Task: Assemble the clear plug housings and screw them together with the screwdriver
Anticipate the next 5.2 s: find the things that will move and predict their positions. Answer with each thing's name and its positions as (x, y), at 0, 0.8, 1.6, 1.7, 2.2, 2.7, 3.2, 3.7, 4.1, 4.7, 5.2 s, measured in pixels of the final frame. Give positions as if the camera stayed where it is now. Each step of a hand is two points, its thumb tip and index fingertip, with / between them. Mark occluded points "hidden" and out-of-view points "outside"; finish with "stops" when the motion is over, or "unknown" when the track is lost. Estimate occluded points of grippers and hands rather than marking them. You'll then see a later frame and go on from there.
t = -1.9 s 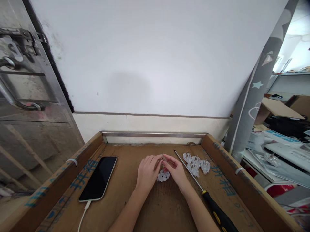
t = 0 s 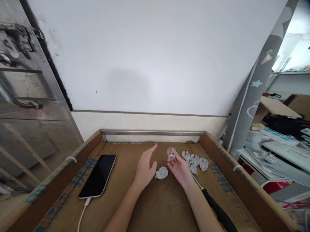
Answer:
clear plug housing: (171, 153) (169, 154) (165, 161) (165, 161) (165, 158) hidden hidden hidden hidden hidden hidden
round white plastic plug body: (162, 173) (162, 169) (159, 161) (159, 160) (160, 158) stops
left hand: (153, 163)/(157, 150) (167, 179)/(164, 162) (160, 168)/(161, 154) (160, 168)/(161, 154) (161, 166)/(159, 151) (159, 156)/(160, 155) (159, 157)/(161, 154) (159, 158)/(160, 153) (159, 160)/(162, 154) (160, 157)/(161, 153) (161, 157)/(161, 155)
right hand: (174, 152)/(170, 151) (173, 152)/(170, 151) (162, 160)/(161, 158) (162, 160)/(161, 158) (163, 160)/(163, 155) (161, 159)/(162, 153) (162, 157)/(162, 155) (163, 159)/(162, 152) (163, 161)/(162, 154) (165, 155)/(163, 153) (164, 156)/(162, 152)

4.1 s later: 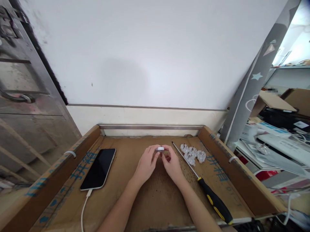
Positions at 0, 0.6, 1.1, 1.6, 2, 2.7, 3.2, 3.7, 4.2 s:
round white plastic plug body: (160, 149) (161, 149) (160, 151) (148, 145) (147, 147) (146, 145) (169, 170) (167, 172) (167, 173)
black and yellow screwdriver: (204, 186) (204, 186) (204, 186) (207, 189) (256, 209) (197, 181) (261, 186) (231, 181) (228, 180)
left hand: (158, 153)/(161, 148) (159, 151)/(160, 146) (160, 151)/(160, 149) (148, 145)/(145, 140) (149, 145)/(145, 143) (148, 143)/(143, 142) (170, 169)/(169, 163) (169, 168)/(170, 167) (169, 169)/(169, 167)
right hand: (162, 154)/(161, 148) (164, 148)/(161, 147) (163, 149)/(160, 146) (208, 205)/(213, 191) (275, 201)/(288, 204) (236, 171)/(217, 173) outside outside/(270, 171) (309, 179)/(264, 170)

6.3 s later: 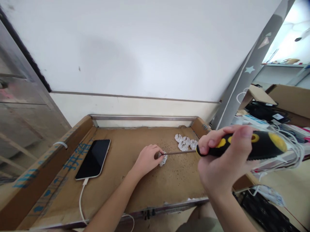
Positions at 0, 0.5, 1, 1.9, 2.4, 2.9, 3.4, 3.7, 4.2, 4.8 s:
black and yellow screwdriver: (210, 148) (202, 132) (185, 113) (176, 116) (180, 112) (175, 116) (179, 115) (181, 115) (179, 117) (179, 118)
left hand: (163, 156)/(163, 156) (165, 160)/(164, 151) (165, 159)/(168, 151) (165, 157)/(167, 155) (165, 157)/(167, 155) (165, 157)/(167, 155) (166, 158)/(166, 153) (166, 159)/(165, 153) (165, 157)/(166, 156) (165, 157)/(165, 157)
right hand: (250, 125)/(229, 134) (248, 110)/(213, 105) (181, 99)/(190, 92) (194, 62)/(193, 73) (184, 77)/(190, 83) (187, 56)/(188, 74) (183, 81)/(182, 93) (186, 114)/(173, 99) (179, 115)/(179, 103) (178, 113)/(180, 99)

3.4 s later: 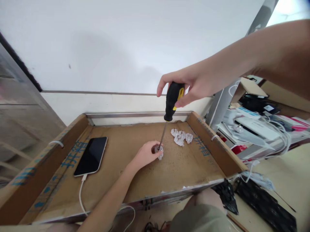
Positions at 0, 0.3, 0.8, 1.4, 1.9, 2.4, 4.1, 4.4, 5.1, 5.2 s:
black and yellow screwdriver: (170, 110) (171, 109) (169, 111) (170, 112) (168, 113) (167, 115) (180, 114) (175, 114) stops
right hand: (172, 76)/(172, 88) (175, 108)/(163, 94) (169, 109)/(169, 98) (167, 107)/(170, 94) unknown

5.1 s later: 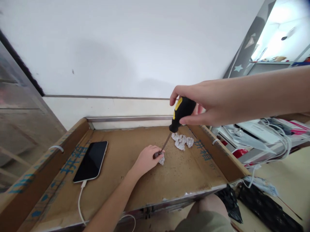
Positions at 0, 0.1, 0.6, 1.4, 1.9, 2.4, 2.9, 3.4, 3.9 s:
round white plastic plug body: (162, 159) (161, 159) (161, 159) (161, 160) (161, 158) (161, 158) (159, 156) (149, 142) (147, 142)
black and yellow screwdriver: (177, 121) (178, 121) (179, 120) (179, 120) (174, 119) (174, 118) (182, 132) (226, 150) (223, 151)
left hand: (163, 155)/(164, 155) (163, 156)/(164, 155) (163, 155)/(161, 155) (163, 155)/(161, 154) (162, 156)/(161, 155) (162, 155)/(161, 155) (159, 152)/(158, 152) (148, 140)/(150, 139) (178, 138)/(178, 137)
right hand: (180, 121)/(176, 106) (177, 118)/(182, 105) (186, 120)/(181, 107) (184, 120)/(179, 112) (175, 120)/(175, 106) (178, 121)/(170, 107) (187, 135)/(181, 125) (228, 157)/(221, 147) (239, 152)/(223, 155)

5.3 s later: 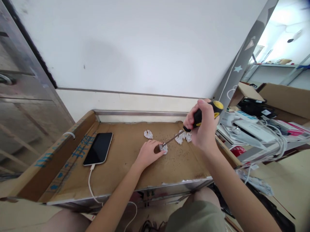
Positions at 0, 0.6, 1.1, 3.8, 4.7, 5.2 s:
black and yellow screwdriver: (191, 124) (183, 109) (178, 105) (182, 109) stops
left hand: (165, 152)/(163, 146) (157, 139)/(156, 133) (147, 133)/(152, 129) (160, 149)/(158, 140) (166, 148)/(168, 145) (166, 148)/(167, 144)
right hand: (198, 100)/(200, 113) (177, 94)/(191, 97) (172, 105)/(180, 99) (172, 99)/(174, 99) (183, 110)/(178, 98) (182, 111)/(175, 103)

